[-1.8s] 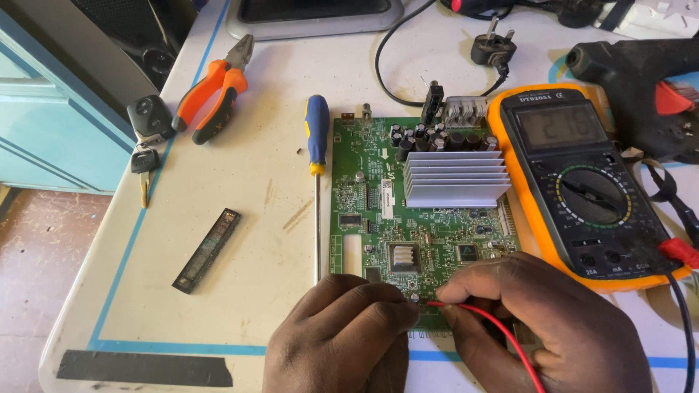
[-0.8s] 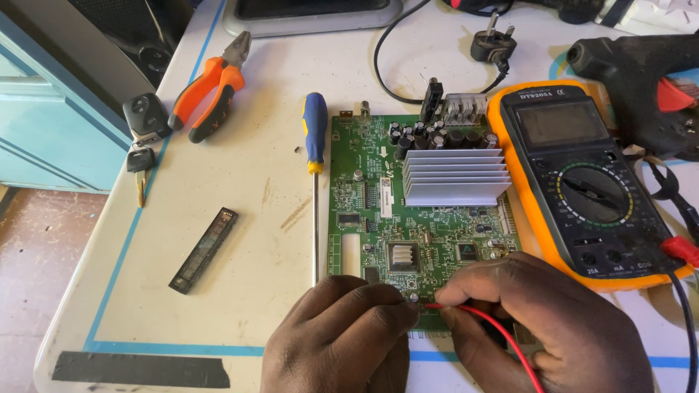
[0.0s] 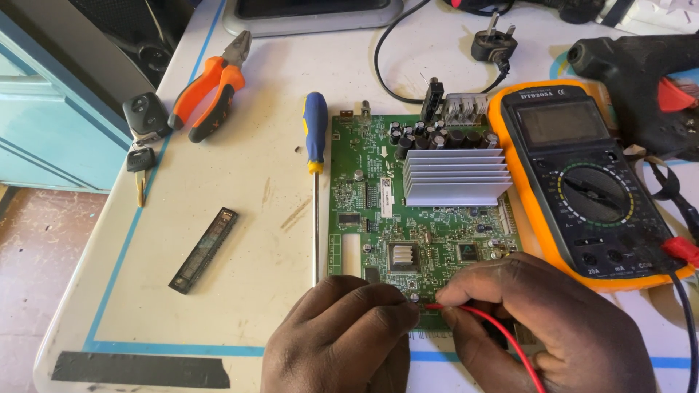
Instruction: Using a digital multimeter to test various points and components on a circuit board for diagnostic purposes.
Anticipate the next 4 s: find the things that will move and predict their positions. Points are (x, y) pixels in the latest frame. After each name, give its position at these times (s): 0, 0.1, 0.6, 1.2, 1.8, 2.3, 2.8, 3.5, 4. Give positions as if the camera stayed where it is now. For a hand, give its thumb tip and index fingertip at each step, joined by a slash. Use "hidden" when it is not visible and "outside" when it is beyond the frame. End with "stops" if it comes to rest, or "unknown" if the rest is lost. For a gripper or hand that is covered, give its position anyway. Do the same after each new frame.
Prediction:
red multimeter test lead: (478, 313) (478, 313) (480, 313) (479, 313) (480, 314) (485, 312) (488, 311) (572, 272) (571, 267)
black multimeter test lead: hidden hidden hidden hidden hidden hidden hidden (363, 325) (411, 309)
left hand: (407, 304)/(415, 318) (411, 306)/(416, 317) (408, 304)/(416, 317) (407, 304)/(416, 317) (413, 304)/(417, 317) (411, 304)/(419, 318) (412, 305)/(418, 316) (378, 301)/(371, 314) (408, 307)/(408, 323)
right hand: (447, 309)/(443, 306) (447, 309)/(443, 305) (453, 305)/(439, 304) (452, 305)/(440, 304) (447, 307)/(443, 304) (451, 304)/(444, 303) (454, 304)/(448, 302) (525, 252)/(557, 245) (533, 249)/(539, 236)

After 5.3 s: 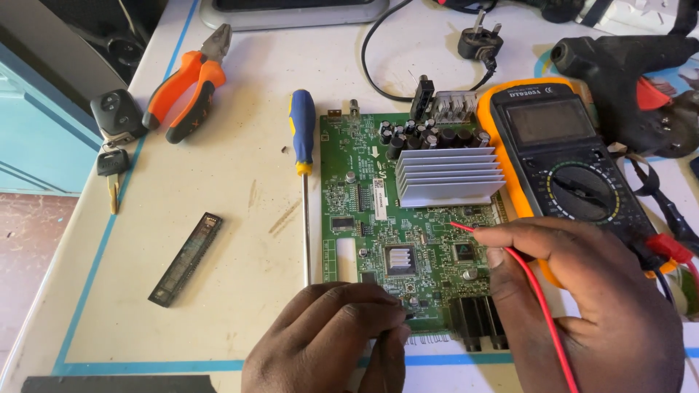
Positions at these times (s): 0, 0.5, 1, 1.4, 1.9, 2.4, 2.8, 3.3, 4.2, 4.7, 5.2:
right hand: (508, 251)/(485, 229) (503, 251)/(480, 226) (500, 253)/(475, 226) (501, 259)/(474, 230) (502, 258)/(471, 232) (506, 260)/(471, 237) (503, 261)/(473, 239) (498, 256)/(471, 238) (506, 263)/(472, 231) stops

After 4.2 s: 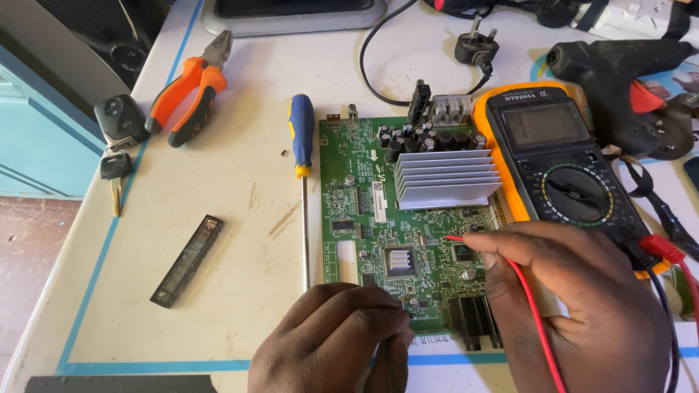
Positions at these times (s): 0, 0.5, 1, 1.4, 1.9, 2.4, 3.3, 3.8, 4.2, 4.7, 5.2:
red multimeter test lead: (518, 272) (518, 272) (519, 273) (533, 271) (563, 294) (589, 285) (515, 283) (500, 284) (487, 288) (479, 291) (484, 293)
black multimeter test lead: hidden hidden hidden (402, 311) (373, 271) (358, 218) (360, 231) stops
left hand: (397, 307)/(408, 330) (395, 308)/(407, 332) (395, 306)/(407, 334) (394, 314)/(400, 318) (376, 235)/(381, 235) (387, 174)/(391, 164) (352, 215)/(374, 213) (348, 219)/(373, 219) (358, 216)/(377, 215) (350, 220)/(374, 220) (351, 219)/(376, 219)
right hand: (503, 262)/(470, 231) (505, 261)/(470, 231) (503, 261)/(472, 231) (505, 250)/(482, 230) (525, 251)/(489, 239) (555, 248)/(522, 220) (487, 278)/(461, 260) (474, 290)/(460, 256) (476, 276)/(439, 242) (465, 287)/(427, 234) (472, 287)/(432, 237)

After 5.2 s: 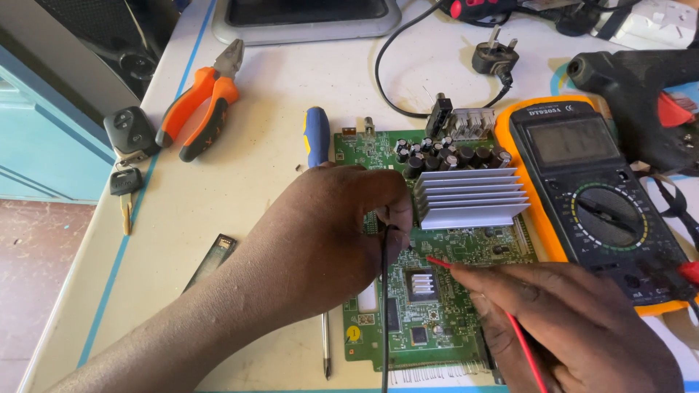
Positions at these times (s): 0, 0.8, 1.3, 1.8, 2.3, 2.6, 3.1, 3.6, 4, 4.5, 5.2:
red multimeter test lead: (512, 320) (510, 321) (508, 323) (508, 323) (507, 323) (521, 322) (604, 289) (630, 300) (614, 293) (593, 301) (585, 303)
black multimeter test lead: (386, 254) (384, 255) (382, 255) (381, 255) (382, 254) (382, 254) (381, 256) (374, 256) stops
right hand: (499, 312)/(456, 258) (486, 315)/(449, 257) (497, 315)/(454, 263) (490, 320)/(453, 265) (492, 323)/(452, 267) (500, 335)/(464, 261) (579, 303)/(595, 278) (600, 288)/(621, 272) (583, 279)/(584, 255) (557, 279)/(548, 266) (557, 281)/(554, 263)

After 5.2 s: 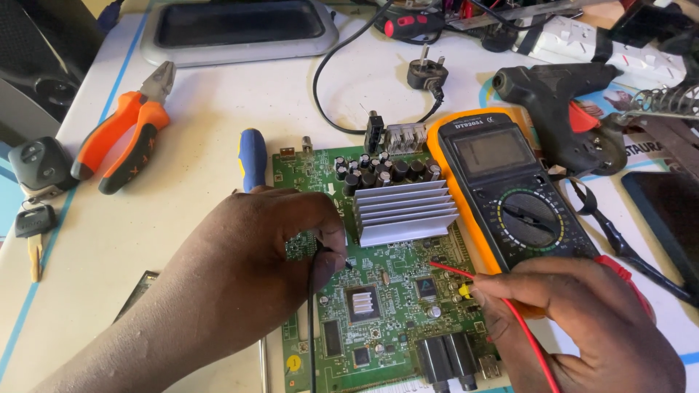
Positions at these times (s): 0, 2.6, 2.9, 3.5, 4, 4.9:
red multimeter test lead: (509, 305) (658, 345) (589, 315) (565, 331) (553, 329) (549, 324)
black multimeter test lead: (311, 275) (299, 275) (300, 271) (301, 269) (347, 295) (424, 358)
left hand: (316, 265)/(336, 263) (324, 261)/(338, 261) (322, 259)/(335, 261) (324, 257)/(336, 258) (387, 273)/(391, 272) (435, 309)/(456, 316)
right hand: (485, 285)/(481, 269) (683, 381)/(597, 341) (553, 297)/(570, 281) (536, 329)/(550, 312) (529, 321)/(522, 309) (525, 323)/(519, 309)

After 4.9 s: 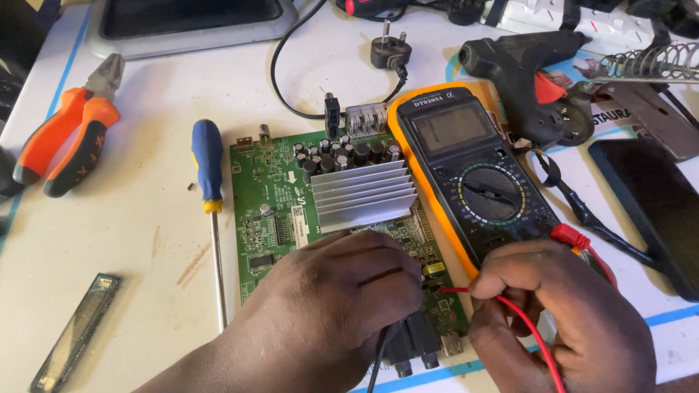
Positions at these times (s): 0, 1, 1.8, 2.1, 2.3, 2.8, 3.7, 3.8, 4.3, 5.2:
black multimeter test lead: (380, 347) (381, 344) (379, 356) (379, 356) (379, 355) (380, 353) (373, 366) (373, 368) (377, 366) (378, 347)
left hand: (392, 297)/(411, 303) (389, 296)/(408, 314) (380, 317)/(414, 313) (382, 316)/(417, 311) (379, 320)/(416, 311) (390, 312)/(415, 308) (387, 314)/(417, 313) (392, 312)/(415, 315) (400, 316)/(413, 315) (386, 301)/(415, 299)

